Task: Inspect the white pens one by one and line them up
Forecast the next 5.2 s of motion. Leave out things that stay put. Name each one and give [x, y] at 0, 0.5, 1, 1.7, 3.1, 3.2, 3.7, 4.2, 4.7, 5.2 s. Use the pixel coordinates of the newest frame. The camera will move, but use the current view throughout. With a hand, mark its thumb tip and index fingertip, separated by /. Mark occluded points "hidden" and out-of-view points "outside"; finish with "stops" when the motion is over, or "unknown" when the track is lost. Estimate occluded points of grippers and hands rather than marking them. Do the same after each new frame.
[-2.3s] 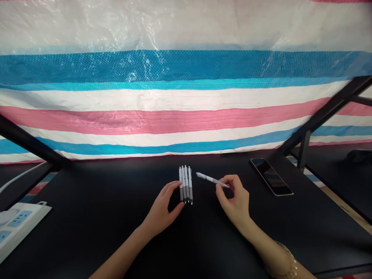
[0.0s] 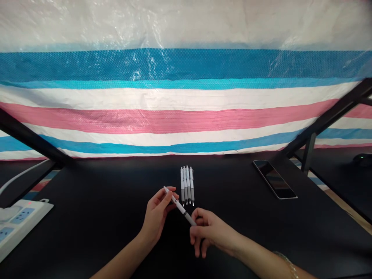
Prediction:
white pen with grey grip: [180, 206] [180, 205] [177, 203] [171, 200] [179, 202] [179, 202] [179, 202] [179, 203] [180, 203] [178, 208]
left hand: [172, 191]/[175, 189] [171, 191]/[174, 189] [167, 188]/[170, 186] [156, 181]/[158, 179] [173, 192]/[174, 191] [173, 192]/[174, 191] [173, 192]/[174, 191] [175, 193]/[176, 192] [175, 195]/[176, 194] [174, 192]/[172, 180]
right hand: [190, 223]/[192, 226] [193, 214]/[193, 224] [191, 224]/[195, 223] [193, 226]/[198, 221] [192, 217]/[193, 219] [194, 211]/[193, 222] [194, 211]/[192, 223] [196, 209]/[195, 228] [195, 209]/[198, 227] [197, 208]/[187, 226]

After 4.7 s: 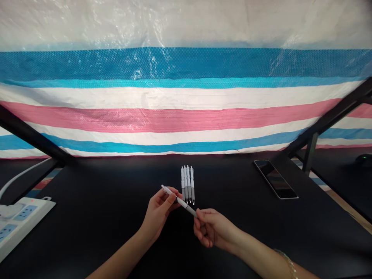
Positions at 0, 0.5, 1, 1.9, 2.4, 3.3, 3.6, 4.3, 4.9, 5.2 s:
white pen with grey grip: [180, 201] [179, 207] [179, 209] [179, 210] [179, 208] [177, 194] [179, 187] [180, 186] [186, 187] [188, 186]
white pen with grey grip: [183, 184] [183, 184] [183, 184] [183, 184] [183, 184] [183, 184] [183, 184] [183, 184] [188, 186] [191, 185]
white pen with grey grip: [186, 184] [186, 184] [186, 184] [186, 184] [186, 184] [186, 184] [186, 184] [186, 184] [191, 185] [194, 185]
white pen with grey grip: [189, 184] [189, 184] [189, 184] [189, 184] [189, 184] [189, 184] [189, 184] [189, 184] [194, 185] [197, 184]
white pen with grey grip: [192, 184] [192, 184] [192, 184] [192, 184] [192, 184] [192, 184] [192, 184] [192, 184] [198, 185] [200, 184]
left hand: [175, 194]/[177, 193] [174, 191]/[173, 179] [178, 193]/[176, 182] [178, 193]/[175, 182] [176, 192]/[172, 182] [178, 179]/[174, 167] [180, 176]/[176, 166] [183, 205]/[189, 186] [188, 206]/[193, 189] [188, 206]/[195, 191]
right hand: [196, 207]/[198, 226] [197, 207]/[187, 224] [196, 212]/[187, 225] [195, 213]/[188, 225] [195, 214]/[188, 226] [196, 215]/[187, 226] [195, 215]/[187, 226] [210, 192]/[202, 198] [212, 190]/[205, 188] [204, 208]/[200, 186]

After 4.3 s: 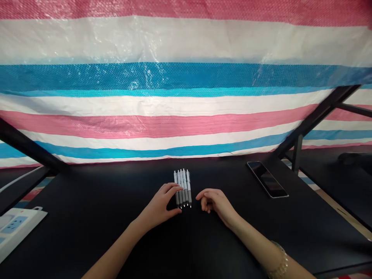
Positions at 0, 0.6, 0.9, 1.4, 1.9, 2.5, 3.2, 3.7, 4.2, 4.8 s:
white pen with grey grip: [177, 190] [182, 190] [184, 189] [185, 188] [184, 188] [185, 188] [185, 188] [187, 187] [187, 187] [188, 198]
white pen with grey grip: [180, 188] [185, 189] [187, 188] [187, 188] [187, 187] [188, 187] [188, 187] [191, 186] stops
white pen with grey grip: [183, 188] [187, 188] [190, 188] [190, 188] [190, 187] [191, 187] [191, 187] [193, 186] stops
white pen with grey grip: [185, 188] [190, 188] [193, 187] [193, 187] [193, 187] [194, 186] [194, 187] [196, 186] stops
white pen with grey grip: [189, 188] [194, 188] [196, 187] [197, 186] [196, 187] [197, 186] [197, 187] [200, 186] stops
left hand: [180, 209]/[186, 190] [184, 209]/[189, 192] [185, 209]/[191, 193] [186, 208]/[191, 193] [188, 205]/[191, 194] [188, 204]/[191, 194] [189, 205]/[192, 194] [189, 206]/[195, 196] [178, 193]/[182, 188] [182, 192]/[180, 185]
right hand: [206, 194]/[198, 200] [207, 192]/[201, 190] [201, 210]/[196, 189] [202, 205]/[195, 189] [200, 206]/[191, 194] [199, 206]/[191, 193] [199, 206]/[192, 197] [200, 203]/[194, 194] [192, 215]/[183, 210] [189, 231]/[185, 232]

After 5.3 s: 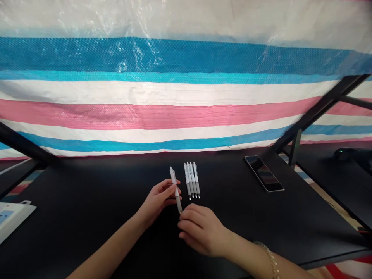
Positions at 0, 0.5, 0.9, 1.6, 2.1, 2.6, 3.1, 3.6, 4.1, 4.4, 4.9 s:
white pen with grey grip: [176, 191] [179, 197] [182, 199] [180, 197] [180, 197] [180, 197] [181, 198] [175, 195] [177, 196] [181, 198] [182, 198]
left hand: [177, 185]/[180, 184] [179, 189]/[183, 189] [185, 194]/[186, 193] [181, 189]/[184, 188] [182, 189]/[184, 187] [181, 189]/[184, 187] [181, 189]/[184, 187] [171, 179]/[172, 176] [176, 184]/[178, 182] [182, 189]/[184, 190] [183, 192]/[185, 193]
right hand: [185, 235]/[181, 235] [185, 211]/[173, 220] [181, 221]/[181, 230] [185, 211]/[178, 217] [185, 213]/[180, 216] [185, 216]/[181, 217] [183, 220]/[180, 219] [183, 233]/[186, 228] [183, 231]/[186, 226] [183, 223]/[187, 220] [184, 215]/[183, 223]

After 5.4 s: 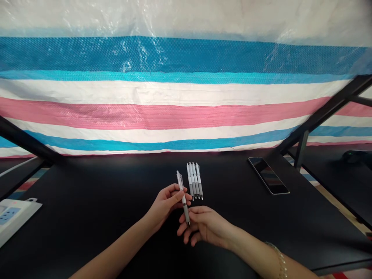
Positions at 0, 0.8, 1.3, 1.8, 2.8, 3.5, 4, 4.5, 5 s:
left hand: [185, 192]/[186, 192] [185, 193]/[187, 193] [186, 193]/[187, 193] [184, 193]/[184, 193] [186, 195]/[182, 177] [186, 195]/[180, 175] [185, 194]/[180, 177] [184, 194]/[179, 176] [183, 188]/[177, 172]
right hand: [188, 211]/[183, 220] [188, 212]/[183, 217] [186, 220]/[187, 218] [188, 212]/[187, 221] [191, 204]/[178, 222] [191, 205]/[179, 222] [191, 204]/[179, 222] [191, 206]/[178, 221] [191, 224]/[179, 221]

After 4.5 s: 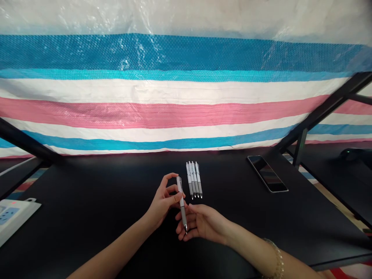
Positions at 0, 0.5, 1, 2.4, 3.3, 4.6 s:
white pen with grey grip: [182, 203] [180, 195] [183, 182] [185, 187] stops
white pen with grey grip: [189, 180] [189, 180] [190, 180] [179, 203] [181, 203] [179, 205]
left hand: [184, 193]/[178, 175] [182, 186]/[176, 171] [185, 176]/[183, 162] [178, 186]/[181, 186] [182, 191]/[183, 190] [179, 188]/[182, 187]
right hand: [190, 205]/[178, 220] [190, 222]/[178, 219] [196, 204]/[187, 203] [192, 237]/[183, 246] [183, 220]/[185, 231] [184, 224]/[180, 229]

